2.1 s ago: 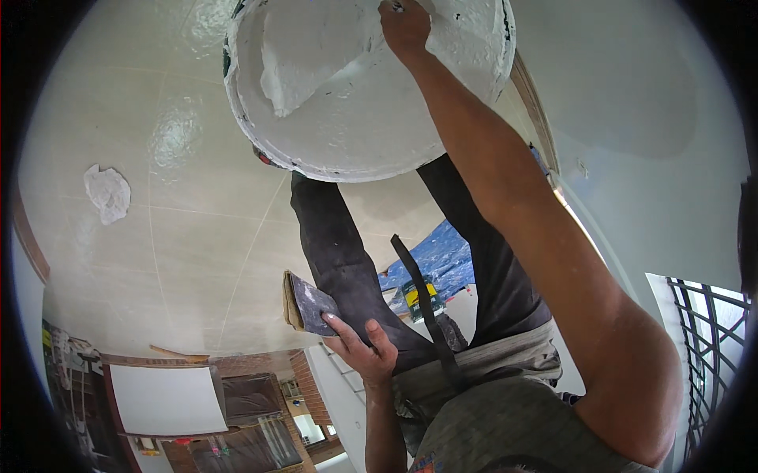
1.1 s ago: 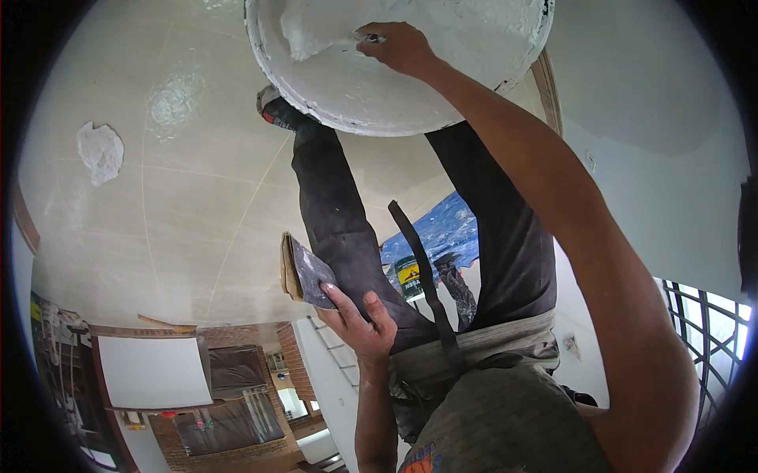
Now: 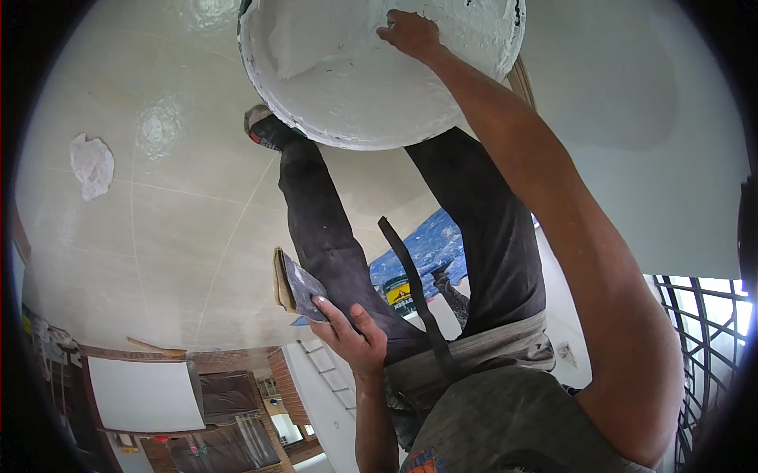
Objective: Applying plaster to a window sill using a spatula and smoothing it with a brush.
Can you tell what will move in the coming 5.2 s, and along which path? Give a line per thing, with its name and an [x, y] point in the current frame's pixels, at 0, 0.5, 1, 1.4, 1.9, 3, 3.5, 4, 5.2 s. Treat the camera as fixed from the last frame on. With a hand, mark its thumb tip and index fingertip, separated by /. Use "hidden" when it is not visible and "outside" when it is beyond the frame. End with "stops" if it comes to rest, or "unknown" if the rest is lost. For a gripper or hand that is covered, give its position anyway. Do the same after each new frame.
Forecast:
white-coated paintbrush: [370, 39] [365, 39] [446, 59] [471, 88] [662, 259] [655, 252] [661, 253] [681, 262] [644, 266]
folded dark sandpaper: [300, 286] [297, 278] [276, 252] [238, 263] [186, 278] [359, 270] [343, 233] [348, 225] [342, 201]
left hand: [354, 310]/[316, 298] [351, 305]/[315, 291] [320, 284]/[290, 263] [262, 297]/[239, 268] [199, 298]/[187, 274] [366, 277]/[352, 279] [348, 244]/[339, 241] [356, 245]/[339, 223] [351, 222]/[333, 204]
right hand: [383, 27]/[393, 22] [371, 42]/[380, 30] [480, 46]/[469, 61] [514, 94]/[492, 97] [658, 255]/[650, 256] [657, 261]/[651, 254] [660, 261]/[660, 256] [677, 266]/[680, 263] [644, 269]/[644, 267]

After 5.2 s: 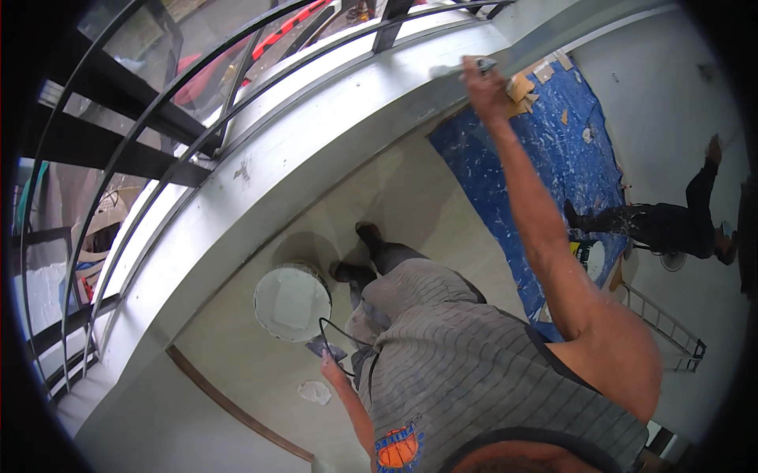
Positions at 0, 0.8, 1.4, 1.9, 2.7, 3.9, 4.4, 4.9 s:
white-coated paintbrush: [458, 69] [387, 61] [397, 59] [415, 64] [414, 61] [479, 42] [480, 39] [481, 36]
folded dark sandpaper: [324, 349] [330, 337] [343, 329] [346, 324] stops
left hand: [328, 352]/[330, 349] [332, 340]/[334, 339] [345, 333]/[345, 329] [347, 327]/[349, 324] [347, 329]/[352, 327] [346, 321]/[351, 321] [347, 322]/[351, 320] [350, 326]/[345, 323]
right hand: [463, 66]/[464, 61] [404, 56]/[400, 58] [407, 55]/[407, 51] [417, 72]/[418, 65] [422, 74]/[418, 62] [485, 41]/[487, 39] [496, 27]/[499, 40] [487, 34]/[491, 37]

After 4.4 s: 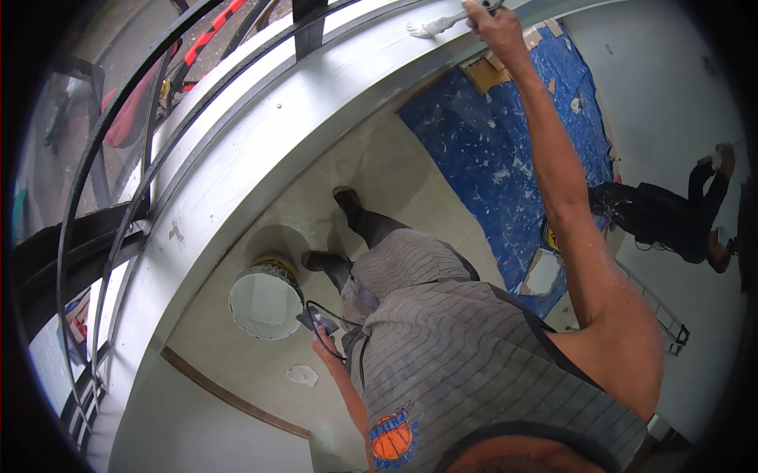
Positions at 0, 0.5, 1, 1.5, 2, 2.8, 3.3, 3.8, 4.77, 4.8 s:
white-coated paintbrush: [452, 19] [455, 13] [399, 40] [341, 107] [341, 132] [304, 176] [416, 86] [291, 183] [305, 127] [313, 114]
folded dark sandpaper: [316, 322] [317, 324] [315, 321] [313, 323] [311, 324] [306, 334] [300, 345] [291, 354] [304, 350] [306, 350]
left hand: [318, 325]/[322, 322] [321, 328]/[317, 323] [318, 327]/[316, 323] [317, 328]/[315, 324] [312, 330]/[312, 325] [311, 339]/[308, 333] [305, 352]/[302, 346] [297, 360]/[291, 354] [314, 359]/[310, 354] [314, 358]/[311, 354]
right hand: [474, 4]/[479, 20] [463, 12]/[469, 14] [398, 44]/[403, 32] [350, 113]/[347, 98] [349, 143]/[344, 127] [309, 182]/[303, 169] [414, 85]/[408, 85] [301, 187]/[297, 174] [307, 117]/[309, 120] [310, 105]/[312, 109]

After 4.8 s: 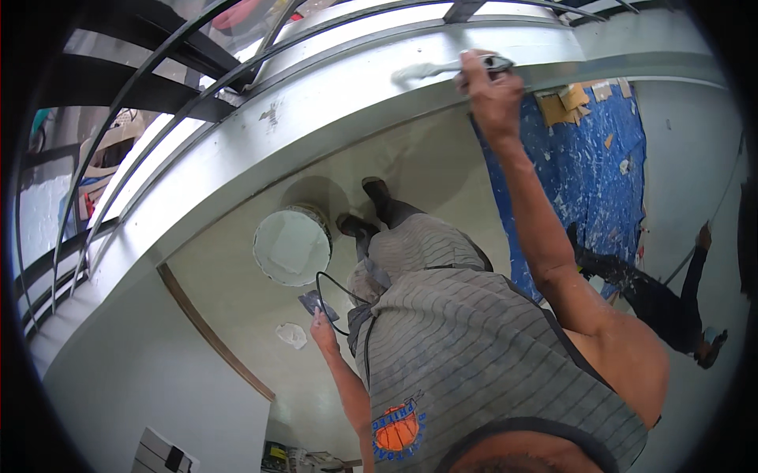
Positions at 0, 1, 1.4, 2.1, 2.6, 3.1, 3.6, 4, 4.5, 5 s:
white-coated paintbrush: [448, 67] [307, 90] [409, 26] [426, 27] [444, 38] [428, 53] [343, 106] [398, 66] [336, 90] [477, 63]
folded dark sandpaper: [317, 306] [336, 308] [339, 307] [337, 310] [332, 303] [334, 304] [333, 307] [333, 311] [325, 303] [312, 290]
left hand: [324, 316]/[321, 312] [343, 312]/[343, 310] [344, 314]/[340, 308] [340, 312]/[338, 308] [338, 309]/[335, 305] [337, 308]/[338, 306] [337, 311]/[337, 307] [337, 313]/[336, 308] [326, 308]/[328, 304] [314, 294]/[313, 289]
right hand: [450, 59]/[446, 64] [317, 82]/[324, 84] [431, 15]/[431, 16] [442, 13]/[443, 12] [453, 43]/[448, 37] [443, 44]/[439, 52] [340, 103]/[349, 95] [384, 73]/[390, 67] [315, 112]/[323, 103] [469, 69]/[475, 67]

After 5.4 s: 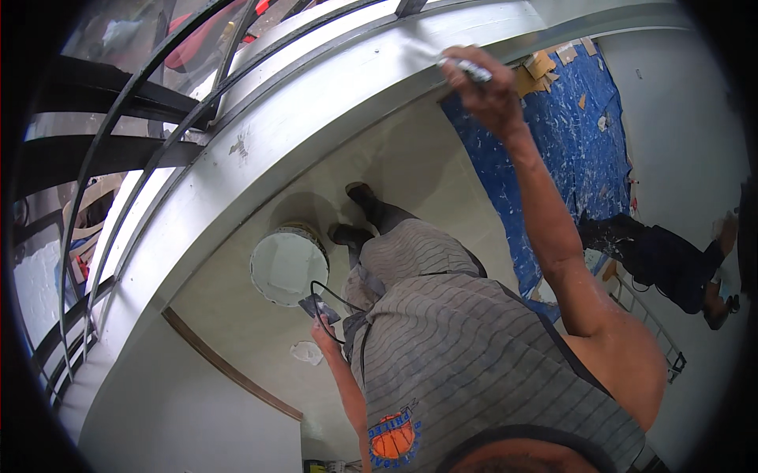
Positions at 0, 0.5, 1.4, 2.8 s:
white-coated paintbrush: [445, 60] [374, 142] [351, 66] [336, 143]
right hand: [444, 68]/[445, 57] [383, 150]/[380, 137] [335, 76]/[340, 63] [335, 137]/[333, 116]

